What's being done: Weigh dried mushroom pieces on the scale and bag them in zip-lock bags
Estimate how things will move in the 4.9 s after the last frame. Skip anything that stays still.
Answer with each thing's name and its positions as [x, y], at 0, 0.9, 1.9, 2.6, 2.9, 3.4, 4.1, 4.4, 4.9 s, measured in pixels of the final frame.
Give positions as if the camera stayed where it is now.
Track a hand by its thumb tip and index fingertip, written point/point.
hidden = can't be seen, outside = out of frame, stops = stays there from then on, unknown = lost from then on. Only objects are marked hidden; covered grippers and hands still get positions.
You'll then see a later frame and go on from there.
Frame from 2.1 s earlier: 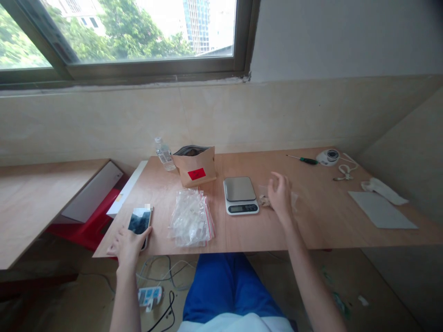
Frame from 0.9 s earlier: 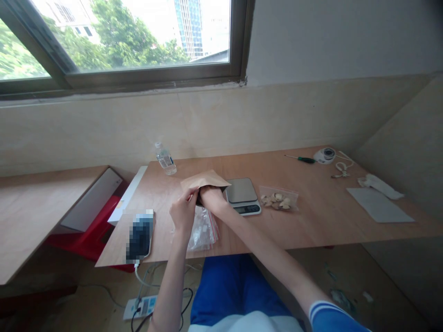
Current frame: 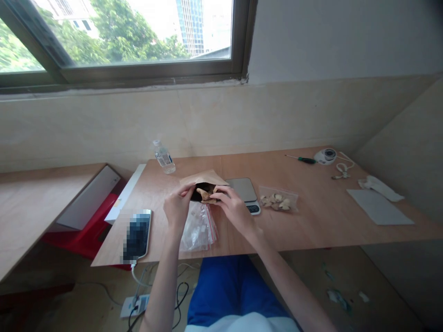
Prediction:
brown paper pouch with red label: [204, 184] [197, 171] [196, 170] [196, 170] [196, 170] [196, 170] [199, 183] [202, 185] [203, 185]
handful of dried mushroom slices: [206, 195] [240, 188] [241, 190] [239, 186] [239, 186] [239, 190] stops
left hand: [193, 187]/[193, 184] [176, 157]/[172, 156] [243, 196]/[239, 182] [239, 200]/[242, 191] [237, 199]/[241, 189] [182, 153]/[176, 140] [186, 180]/[184, 178] [193, 191]/[193, 189] [198, 194]/[198, 191]
right hand: [215, 201]/[207, 197] [246, 188]/[242, 185] [245, 192]/[240, 183] [244, 180]/[238, 176] [243, 178]/[236, 181] [263, 182]/[254, 180] [203, 204]/[193, 191] [208, 200]/[203, 201] [200, 192]/[195, 190]

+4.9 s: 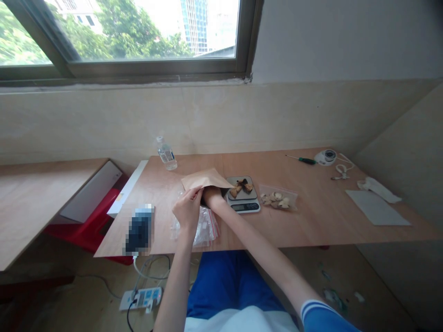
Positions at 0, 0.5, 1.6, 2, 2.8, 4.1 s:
brown paper pouch with red label: [206, 182] [206, 182] [207, 183] [208, 182] [206, 182] [198, 166]
left hand: [201, 189]/[200, 187] [201, 189]/[200, 186] [198, 184]/[197, 181] [201, 186]/[200, 183] [202, 191]/[202, 187] [181, 155]/[172, 150]

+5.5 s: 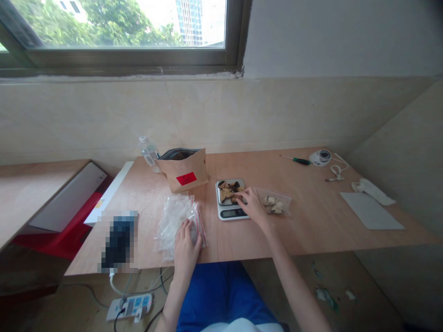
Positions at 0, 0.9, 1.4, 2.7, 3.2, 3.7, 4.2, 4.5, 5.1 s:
clear zip-lock bag with red seal: [181, 222] [181, 222] [183, 225] [194, 226] [185, 225] stops
small dark-capped mushroom slice: [239, 195] [250, 179] [253, 185] [253, 185] [253, 185] [253, 185] [253, 186] [252, 188] [237, 196]
oval dried mushroom slice: hidden [236, 199] [236, 199] [236, 199] [236, 199] [247, 200] [260, 210] stops
left hand: [199, 233]/[194, 222] [195, 230]/[196, 226] [185, 229]/[185, 223] [204, 230]/[206, 228] [184, 221]/[185, 227] [181, 194]/[181, 194] [184, 220]/[185, 218] [186, 234]/[187, 224] [192, 226]/[191, 222]
right hand: [238, 198]/[235, 194] [247, 179]/[244, 177] [254, 201]/[256, 192] [213, 233]/[210, 232] [237, 207]/[232, 205] [248, 202]/[247, 201] [257, 189]/[251, 183] [254, 189]/[249, 187] [238, 201]/[234, 199]

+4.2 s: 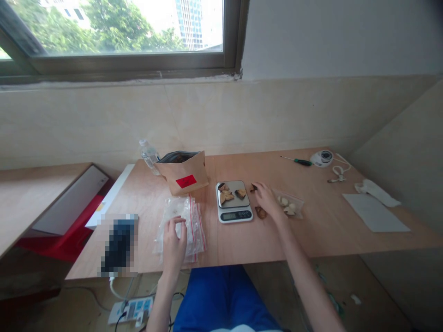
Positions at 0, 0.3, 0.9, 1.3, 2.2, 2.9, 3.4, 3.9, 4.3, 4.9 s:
brown paper pouch with red label: [183, 172] [183, 172] [183, 172] [183, 172] [183, 172] [183, 172] [192, 193] [193, 189] [196, 190] [185, 170]
clear zip-lock bag with red seal: [186, 228] [186, 228] [186, 228] [184, 226] [199, 232] [180, 237] stops
small dark-capped mushroom slice: [253, 188] [252, 190] [237, 198] stops
left hand: [183, 224]/[185, 222] [186, 237]/[187, 227] [192, 229]/[192, 225] [191, 228]/[191, 229] [194, 230]/[193, 230] [173, 159]/[164, 151] [181, 196]/[183, 193] [185, 199]/[187, 195] [186, 196]/[188, 193] [174, 167]/[175, 160]
right hand: [257, 191]/[251, 185] [254, 191]/[249, 189] [238, 203]/[234, 201] [225, 227]/[218, 222] [215, 239]/[214, 250] [221, 237]/[215, 245] [192, 227]/[187, 216] [189, 197]/[183, 192] [198, 208]/[196, 210] [256, 205]/[254, 208]

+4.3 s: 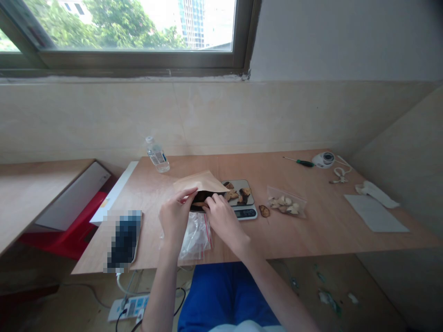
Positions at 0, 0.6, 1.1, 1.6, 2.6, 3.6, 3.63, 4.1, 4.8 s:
brown paper pouch with red label: [203, 187] [193, 167] stops
clear zip-lock bag with red seal: [194, 236] [194, 236] [194, 236] [194, 236] [207, 223] [208, 227] [208, 226] [211, 224] [212, 224]
small dark-capped mushroom slice: [243, 198] [243, 198] [253, 210] [263, 222] [271, 228] stops
oval dried mushroom slice: [264, 211] [264, 211] [264, 211] [264, 211] [264, 211] [264, 211] [264, 211] [264, 211] [251, 196]
long dried mushroom slice: hidden [258, 196] [248, 183] [240, 185] stops
small curled mushroom piece: hidden hidden hidden [244, 192] [244, 192] [246, 193] [247, 193] [261, 196] [262, 196]
left hand: [195, 193]/[196, 189] [184, 163]/[185, 157] [243, 205]/[242, 201] [258, 224]/[259, 223] [204, 227]/[203, 227] [200, 232]/[198, 226] [200, 232]/[198, 226] [203, 230]/[202, 225] [203, 229]/[202, 224]
right hand: [206, 205]/[203, 207] [263, 203]/[260, 206] [253, 186]/[252, 186] [263, 192]/[257, 191] [218, 232]/[210, 227] [246, 196]/[245, 192] [247, 195]/[246, 192] [263, 203]/[261, 201] [253, 193]/[250, 191]

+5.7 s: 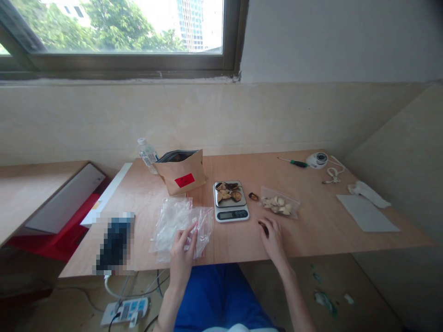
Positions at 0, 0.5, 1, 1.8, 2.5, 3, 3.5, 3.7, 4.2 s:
clear zip-lock bag with red seal: [194, 229] [198, 227] [198, 215] [204, 210] [210, 208] stops
handful of dried mushroom slices: [224, 194] [224, 194] [224, 194] [224, 194] [224, 186] [211, 206] [213, 208] stops
left hand: [196, 235]/[196, 223] [204, 233]/[204, 225] [191, 214]/[192, 222] [198, 203]/[200, 211] stops
right hand: [262, 226]/[258, 221] [212, 231]/[211, 225] [233, 210]/[230, 206] [231, 192]/[224, 186] [228, 189]/[227, 184] [221, 190]/[217, 186] [224, 189]/[222, 183] [232, 185]/[229, 180] [227, 183]/[227, 182]

